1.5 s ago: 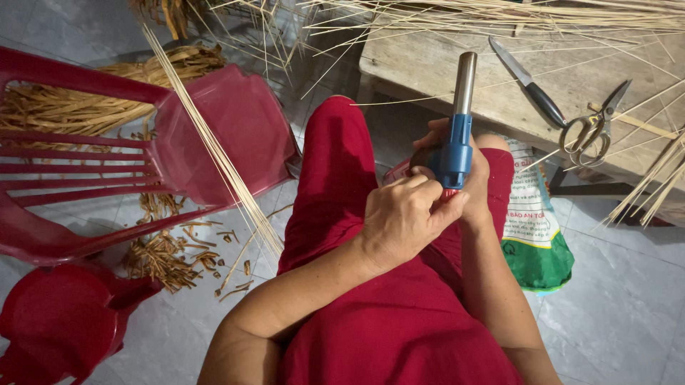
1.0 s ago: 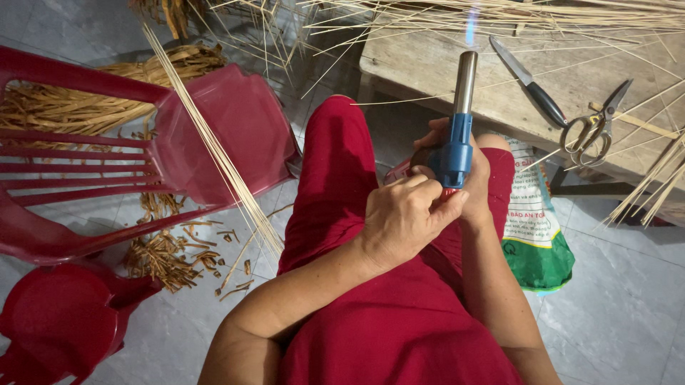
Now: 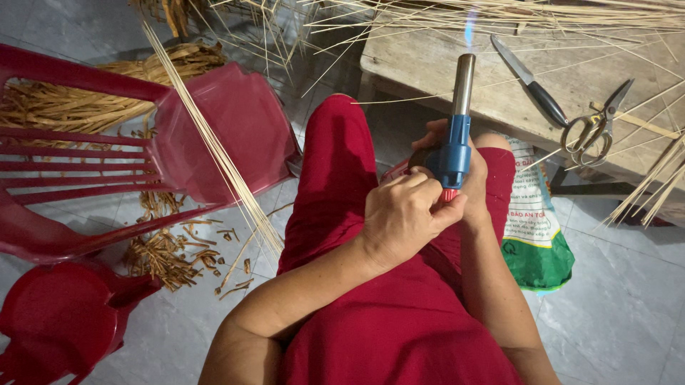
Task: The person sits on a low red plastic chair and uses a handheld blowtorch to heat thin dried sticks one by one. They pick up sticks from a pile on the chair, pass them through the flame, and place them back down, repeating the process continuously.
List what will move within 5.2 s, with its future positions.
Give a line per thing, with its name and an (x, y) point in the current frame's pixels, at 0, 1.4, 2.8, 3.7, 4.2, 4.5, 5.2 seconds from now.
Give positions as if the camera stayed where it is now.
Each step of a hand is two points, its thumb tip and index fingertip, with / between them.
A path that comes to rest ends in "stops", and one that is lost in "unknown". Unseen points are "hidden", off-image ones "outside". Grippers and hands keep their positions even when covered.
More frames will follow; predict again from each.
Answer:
left hand: (463, 196)/(435, 202) (463, 202)/(432, 211) (452, 198)/(457, 205) (453, 199)/(455, 205) (453, 201)/(454, 207) (455, 203)/(451, 214) (297, 157)/(297, 152)

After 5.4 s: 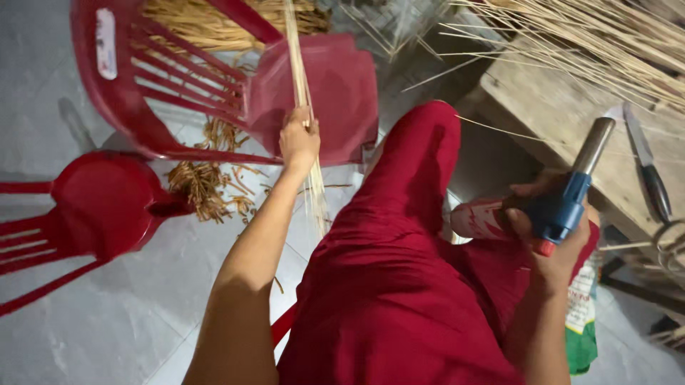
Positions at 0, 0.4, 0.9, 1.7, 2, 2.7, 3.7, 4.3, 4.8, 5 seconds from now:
blue blowtorch with red and white gas canister: (546, 212) (539, 195) (545, 168) (531, 183) (504, 190) (504, 189) (515, 199) (531, 217) (501, 237) (502, 238)
large red plastic chair with white sticker: (253, 98) (253, 98) (253, 98) (235, 107) (229, 103) stops
single thin dried stick: hidden hidden hidden hidden hidden hidden (117, 64) (394, 60) (480, 88) (488, 97)
left hand: (316, 119)/(308, 106) (308, 123)/(286, 113) (254, 180)/(242, 172) (205, 149)/(201, 160) (267, 134)/(264, 133) (270, 131)/(268, 130) (161, 155)/(163, 138) (343, 122)/(353, 100) (383, 129)/(399, 108) (382, 136)/(399, 115)
right hand: (506, 208)/(543, 189) (500, 200)/(537, 167) (504, 184)/(535, 135) (492, 197)/(518, 143) (468, 201)/(493, 154) (469, 202)/(497, 155) (477, 212)/(507, 163) (490, 228)/(522, 177) (461, 265)/(474, 212) (462, 264)/(476, 204)

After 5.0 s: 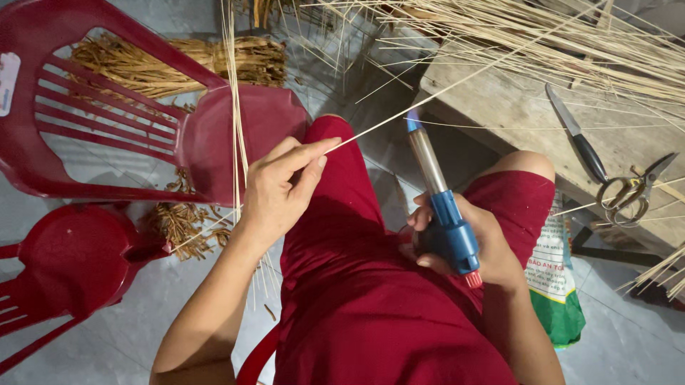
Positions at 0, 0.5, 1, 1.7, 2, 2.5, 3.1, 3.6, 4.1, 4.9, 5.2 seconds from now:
blue blowtorch with red and white gas canister: (447, 232) (473, 224) (495, 217) (522, 202) (504, 205) (517, 199) (538, 199) (528, 199) (530, 201) (510, 209) (520, 208)
single thin dried stick: (407, 110) (404, 124) (396, 130) (387, 140) (388, 133) (381, 143) (357, 129) (385, 120) (396, 118) (377, 145) (380, 147)
left hand: (322, 158)/(333, 138) (309, 170)/(321, 150) (294, 180)/(305, 160) (281, 188)/(291, 168) (293, 186)/(303, 168) (290, 192)/(299, 174) (280, 196)/(287, 177) (342, 176)/(352, 157) (339, 166)/(353, 153) (297, 193)/(308, 184) (291, 196)/(303, 186)
right hand: (417, 263)/(420, 205) (438, 256)/(449, 191) (455, 245)/(473, 182) (479, 226)/(502, 170) (461, 230)/(480, 170) (478, 223)/(499, 170) (495, 219)/(520, 164) (486, 220)/(514, 169) (486, 223)/(512, 181) (472, 237)/(486, 179) (480, 236)/(496, 178)

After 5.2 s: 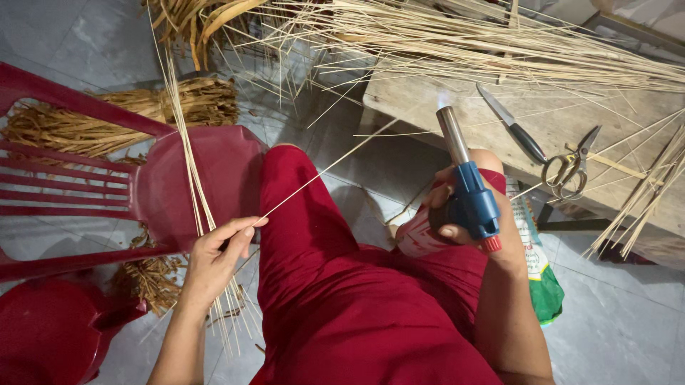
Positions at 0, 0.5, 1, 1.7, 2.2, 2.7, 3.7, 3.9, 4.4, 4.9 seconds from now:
blue blowtorch with red and white gas canister: (466, 203) (479, 199) (495, 193) (479, 186) (422, 193) (417, 143) (408, 53) (378, 69) (323, 151) (348, 121)
single thin dried stick: (332, 166) (332, 172) (333, 175) (326, 158) (344, 120) (355, 64) (310, 67) (279, 48) (257, 53) (265, 52)
left hand: (251, 230)/(262, 218) (246, 237)/(257, 224) (243, 242)/(252, 229) (251, 234)/(262, 222) (307, 165)/(320, 153) (322, 100)/(333, 84) (209, 151)/(215, 142) (182, 150)/(186, 143) (189, 136)/(190, 127) (187, 142)/(189, 133)
right hand: (436, 236)/(440, 179) (448, 227)/(460, 184) (463, 222)/(473, 170) (449, 214)/(461, 161) (403, 225)/(400, 167) (403, 181)/(392, 122) (404, 67)/(392, 19) (375, 91)/(358, 35) (321, 183)/(295, 139) (345, 148)/(322, 103)

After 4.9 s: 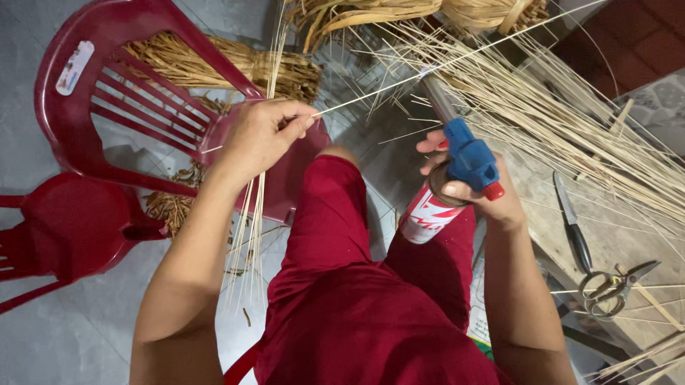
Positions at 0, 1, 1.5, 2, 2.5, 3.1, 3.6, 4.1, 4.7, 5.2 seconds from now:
blue blowtorch with red and white gas canister: (458, 168) (416, 178) (429, 170) (436, 153) (423, 151) (427, 148) (440, 121) (447, 115) (393, 189) (406, 172)
single thin dried stick: (412, 78) (393, 62) (387, 65) (387, 70) (391, 82) (390, 83) (412, 92) (406, 92) (352, 69) (355, 72)
left hand: (308, 123)/(312, 115) (328, 106)/(334, 60) (330, 108)/(317, 43) (337, 114)/(335, 91) (352, 118)/(359, 109) (354, 113)/(363, 100) (333, 145)/(337, 139) (309, 144)/(314, 138) (307, 119)/(307, 119) (305, 122)/(307, 125)
right hand: (447, 190)/(439, 141) (404, 209)/(388, 156) (419, 197)/(404, 142) (428, 173)/(419, 117) (412, 172)/(403, 117) (416, 167)/(409, 111) (426, 139)/(423, 85) (437, 130)/(437, 76) (380, 214)/(367, 159) (394, 196)/(380, 148)

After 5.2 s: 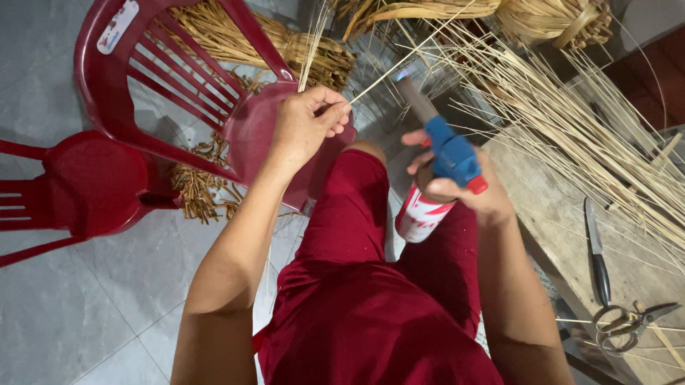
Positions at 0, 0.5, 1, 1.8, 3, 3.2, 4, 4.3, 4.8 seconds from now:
blue blowtorch with red and white gas canister: (444, 167) (467, 138) (475, 118) (484, 152) (555, 194) (552, 189) (563, 177) (500, 173) (461, 174)
single thin dried stick: (405, 59) (404, 56) (409, 48) (385, 107) hidden hidden hidden hidden hidden
left hand: (346, 104)/(346, 108) (346, 104)/(346, 106) (341, 101)/(342, 103) (296, 157)/(301, 154) (447, 113)/(449, 108) (445, 116)/(447, 113) (364, 123)/(367, 112) (268, 152)/(266, 148) (276, 159)/(273, 161)
right hand: (430, 189)/(420, 139) (453, 158)/(449, 101) (463, 138)/(457, 89) (475, 179)/(461, 114) (529, 235)/(521, 157) (528, 221)/(524, 150) (548, 199)/(558, 130) (487, 195)/(484, 138) (449, 191)/(443, 140)

